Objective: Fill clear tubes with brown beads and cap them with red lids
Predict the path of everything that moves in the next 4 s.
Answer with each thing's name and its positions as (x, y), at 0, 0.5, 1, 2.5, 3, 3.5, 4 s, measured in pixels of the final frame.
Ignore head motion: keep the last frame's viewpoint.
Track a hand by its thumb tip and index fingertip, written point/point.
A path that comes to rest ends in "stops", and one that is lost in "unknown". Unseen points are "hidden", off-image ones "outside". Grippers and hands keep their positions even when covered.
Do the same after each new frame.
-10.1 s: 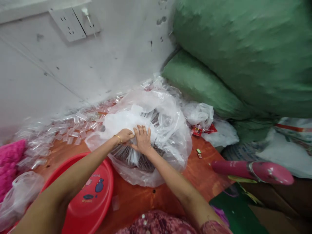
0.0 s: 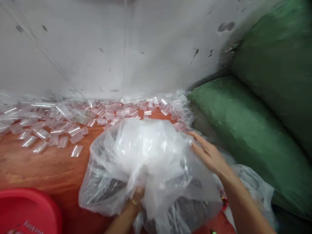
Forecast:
large clear plastic bag of brown beads: (149, 172) (152, 137) (165, 141) (157, 164) stops
red plastic basin with duck print: (24, 215) (24, 215) (24, 215) (149, 122) (146, 125) (138, 125) (130, 149)
right hand: (183, 143)/(182, 133) (170, 124)/(171, 124) (153, 141)/(158, 128) (186, 149)/(179, 132) (147, 127)/(155, 109) (143, 116)/(154, 102) unknown

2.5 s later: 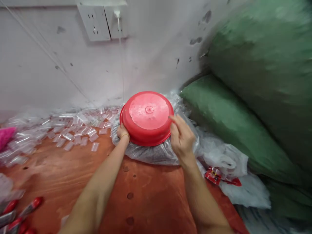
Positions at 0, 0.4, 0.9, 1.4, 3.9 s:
red plastic basin with duck print: (148, 118) (142, 116) (138, 118) (134, 135) (134, 135)
left hand: (121, 122)/(126, 125) (129, 132)/(118, 130) (132, 124)/(126, 122) outside/(84, 223) outside
right hand: (169, 128)/(166, 120) (145, 120)/(150, 108) (142, 113)/(150, 103) unknown

